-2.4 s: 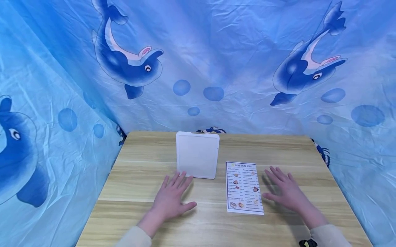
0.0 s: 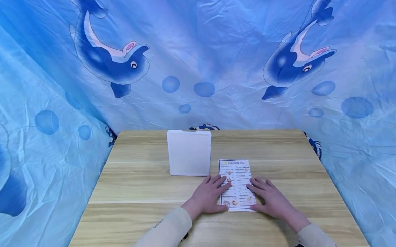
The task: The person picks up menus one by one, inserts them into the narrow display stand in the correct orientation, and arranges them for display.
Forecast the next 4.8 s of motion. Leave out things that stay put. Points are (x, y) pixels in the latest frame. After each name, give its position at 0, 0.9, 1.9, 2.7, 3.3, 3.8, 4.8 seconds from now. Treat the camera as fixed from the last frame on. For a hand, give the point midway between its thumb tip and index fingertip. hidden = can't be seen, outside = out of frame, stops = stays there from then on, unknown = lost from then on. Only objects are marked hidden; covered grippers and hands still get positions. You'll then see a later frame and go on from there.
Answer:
right hand: (246, 198) (246, 198) (252, 194) (252, 197) (253, 192) (251, 189) (252, 187)

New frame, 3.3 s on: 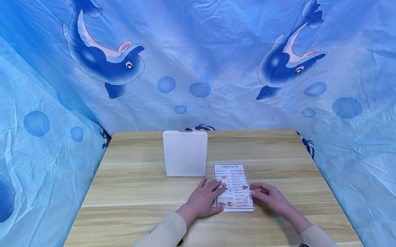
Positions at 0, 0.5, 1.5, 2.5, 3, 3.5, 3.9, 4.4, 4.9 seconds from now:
printed dim sum menu sheet: (231, 187) (232, 186) (234, 183) (238, 174) (236, 167) (232, 164) (228, 163) (221, 160) (218, 153)
left hand: (222, 200) (222, 200) (220, 193) (214, 172) (212, 165) (209, 163) (206, 161) (201, 157) (197, 151)
right hand: (249, 191) (247, 189) (248, 187) (252, 175) (253, 172) (250, 170) (245, 169) (237, 168) (233, 161)

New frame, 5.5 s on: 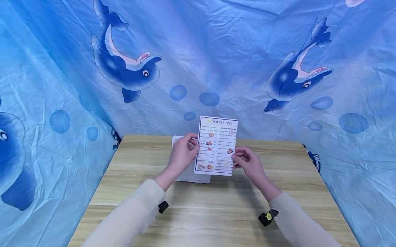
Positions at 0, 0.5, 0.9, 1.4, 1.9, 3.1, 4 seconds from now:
printed dim sum menu sheet: (216, 146) (207, 131) (202, 120) (198, 112) (197, 111) (196, 111) (197, 115)
left hand: (194, 142) (185, 127) (179, 117) (175, 109) (173, 108) (172, 107) (173, 111)
right hand: (230, 155) (222, 138) (216, 128) (211, 122) (210, 120) (209, 120) (209, 124)

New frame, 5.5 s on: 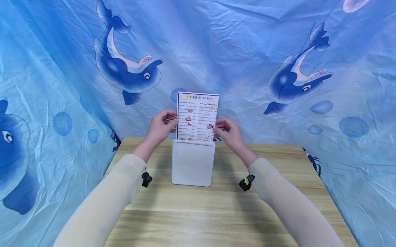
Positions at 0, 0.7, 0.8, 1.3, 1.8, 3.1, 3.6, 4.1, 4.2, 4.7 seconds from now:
printed dim sum menu sheet: (196, 121) (196, 126) (196, 126) (196, 129) (197, 128) (197, 130) (195, 136) (195, 140) (195, 141) (195, 143)
left hand: (174, 117) (174, 123) (174, 123) (174, 126) (174, 126) (175, 112) (175, 117) (175, 122) stops

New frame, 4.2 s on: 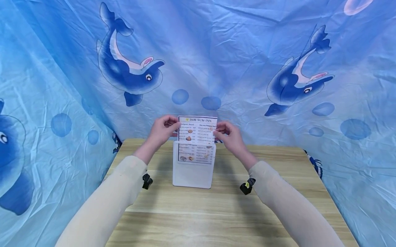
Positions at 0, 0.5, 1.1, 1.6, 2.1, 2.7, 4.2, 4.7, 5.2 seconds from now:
printed dim sum menu sheet: (196, 141) (196, 144) (196, 145) (196, 145) (196, 148) (196, 151) (195, 157) stops
left hand: (176, 123) (176, 126) (176, 124) (175, 121) (176, 125) (175, 129) (175, 135) stops
right hand: (211, 130) (212, 129) (211, 126) (211, 126) (211, 129) (210, 130) (209, 137) (208, 136) (206, 139)

